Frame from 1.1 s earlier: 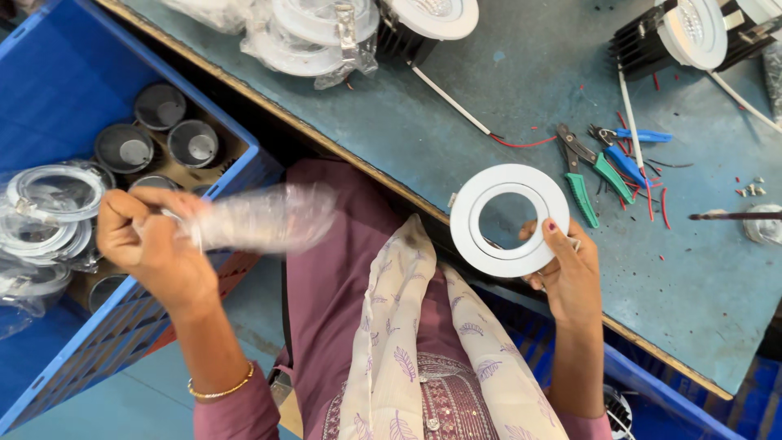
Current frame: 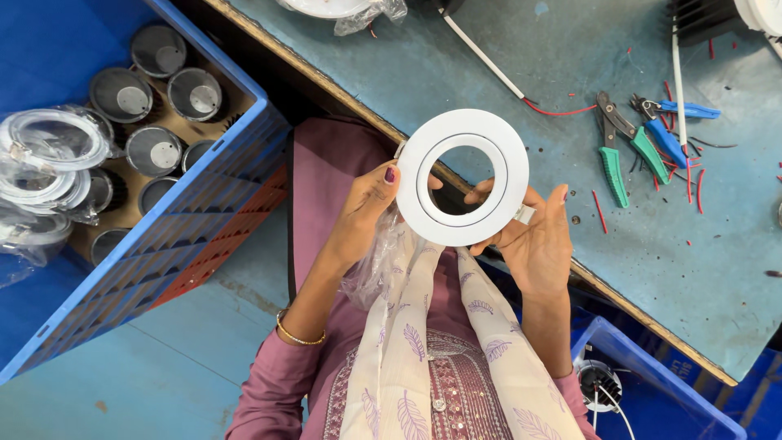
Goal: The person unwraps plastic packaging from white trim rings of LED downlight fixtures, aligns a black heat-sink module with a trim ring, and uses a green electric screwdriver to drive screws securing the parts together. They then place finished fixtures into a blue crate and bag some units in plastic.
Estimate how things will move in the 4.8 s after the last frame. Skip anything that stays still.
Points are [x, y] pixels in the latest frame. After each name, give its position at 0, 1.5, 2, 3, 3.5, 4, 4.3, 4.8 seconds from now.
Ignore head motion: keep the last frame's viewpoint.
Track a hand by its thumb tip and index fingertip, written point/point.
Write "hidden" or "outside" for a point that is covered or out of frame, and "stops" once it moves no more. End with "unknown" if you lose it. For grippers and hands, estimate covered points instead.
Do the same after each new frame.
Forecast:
white trim ring: [463, 177] [447, 185] [537, 154] [543, 159] stops
empty clear plastic bag: [373, 260] [356, 270] [339, 219] hidden hidden hidden hidden hidden
bunch of plastic-wrapped white trim rings: [342, 9] [342, 9] [342, 9] outside outside outside outside outside
left hand: [395, 169]/[434, 183] [423, 244]/[427, 167] [357, 131]/[348, 104] outside outside outside outside outside
right hand: [570, 189]/[487, 183] [502, 223]/[473, 203] [495, 202]/[533, 173] outside outside outside outside outside

